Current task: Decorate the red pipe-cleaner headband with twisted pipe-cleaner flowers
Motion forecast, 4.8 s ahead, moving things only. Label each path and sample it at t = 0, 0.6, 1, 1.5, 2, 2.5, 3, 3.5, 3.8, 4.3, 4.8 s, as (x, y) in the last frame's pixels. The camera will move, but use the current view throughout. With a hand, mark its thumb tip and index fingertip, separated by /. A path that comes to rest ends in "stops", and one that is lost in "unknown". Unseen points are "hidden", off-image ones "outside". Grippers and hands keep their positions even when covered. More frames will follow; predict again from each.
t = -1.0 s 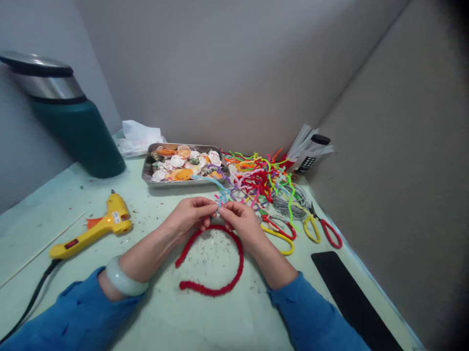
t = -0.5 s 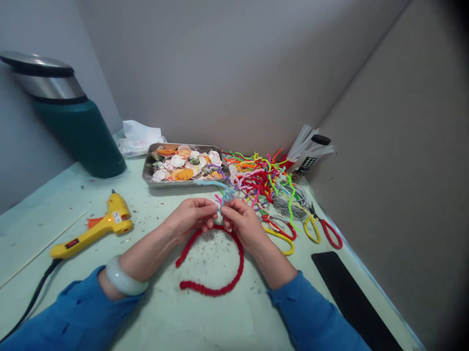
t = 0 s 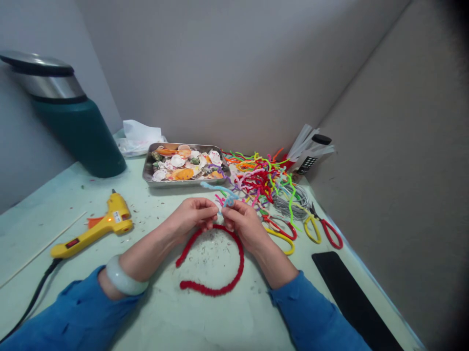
light blue pipe cleaner: (227, 198) (224, 202) (222, 203) (221, 205) (223, 207) (223, 206) (224, 207) (224, 205) (224, 207) (222, 207) (226, 201)
right hand: (223, 210)/(225, 213) (220, 213)/(227, 220) (221, 212)/(226, 220) (221, 217)/(226, 222) (222, 220)/(228, 224) (220, 221)/(227, 226) (225, 213)/(225, 211) (224, 211)/(224, 211) (222, 213)/(224, 211) (221, 214)/(223, 214) (221, 209)/(225, 215)

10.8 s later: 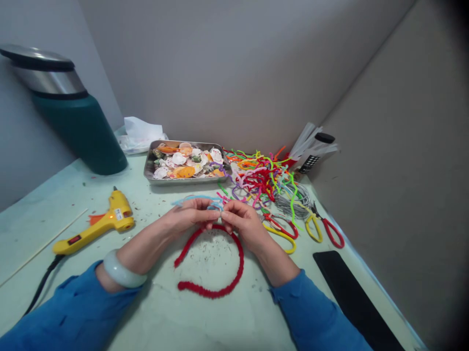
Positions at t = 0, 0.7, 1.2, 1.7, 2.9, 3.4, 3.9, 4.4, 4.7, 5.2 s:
left hand: (223, 214)/(220, 212) (219, 209)/(219, 208) (221, 217)/(224, 209) (223, 222)/(223, 216) (210, 217)/(219, 209) (225, 214)/(222, 215) (225, 212)/(223, 212) (224, 208)/(221, 209) (224, 213)/(221, 215) (219, 205)/(218, 205)
right hand: (222, 214)/(226, 217) (224, 208)/(224, 211) (223, 209)/(224, 211) (223, 208)/(225, 213) (223, 209)/(226, 214) (224, 208)/(228, 214) (224, 207)/(229, 213) (226, 204)/(225, 206) (224, 206)/(224, 209) (228, 203)/(230, 208)

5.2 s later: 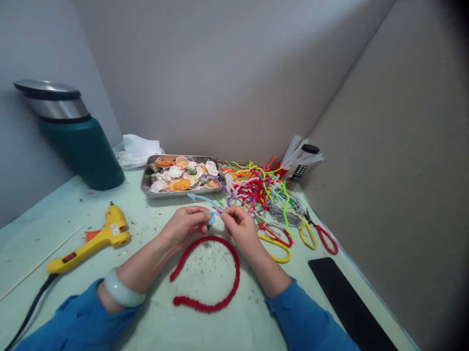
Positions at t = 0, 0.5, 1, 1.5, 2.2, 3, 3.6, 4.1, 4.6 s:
left hand: (214, 216)/(213, 216) (221, 225)/(218, 224) (217, 220)/(214, 221) (215, 215)/(213, 218) (217, 221)/(214, 223) stops

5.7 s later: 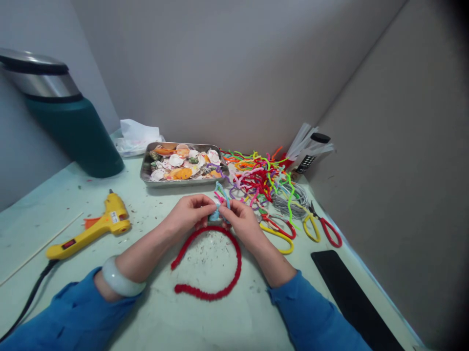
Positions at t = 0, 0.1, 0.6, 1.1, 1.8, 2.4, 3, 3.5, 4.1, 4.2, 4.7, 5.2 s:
left hand: (220, 206)/(216, 210) (221, 206)/(216, 210) (218, 212)/(215, 215) (221, 208)/(218, 213) (228, 214)/(222, 214) (225, 213)/(220, 216) (222, 206)/(217, 208) (221, 209)/(219, 213) (224, 211)/(219, 216) (225, 211)/(218, 217) (218, 204)/(215, 209) (217, 201)/(215, 208)
right hand: (219, 207)/(222, 213) (219, 208)/(222, 214) (218, 211)/(221, 218) (221, 208)/(224, 216) (223, 205)/(223, 208) (225, 206)/(225, 209) (222, 206)/(222, 206) (224, 203)/(225, 199) (224, 205)/(224, 209) (223, 207)/(223, 210) (218, 208)/(220, 213) (220, 206)/(223, 215)

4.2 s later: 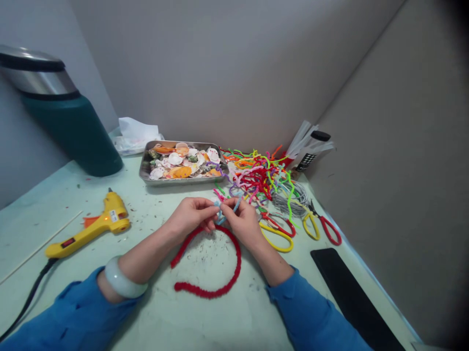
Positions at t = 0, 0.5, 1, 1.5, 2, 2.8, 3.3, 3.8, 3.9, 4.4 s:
light blue pipe cleaner: (224, 210) (222, 201) (221, 201) (220, 201) stops
left hand: (224, 209)/(218, 215) (218, 203)/(214, 208) (217, 200)/(215, 207) (218, 206)/(216, 211) (218, 206)/(216, 208) (216, 204)/(213, 205) (216, 200)/(216, 206) (219, 206)/(216, 209) (218, 206)/(215, 208) (219, 213)/(215, 213)

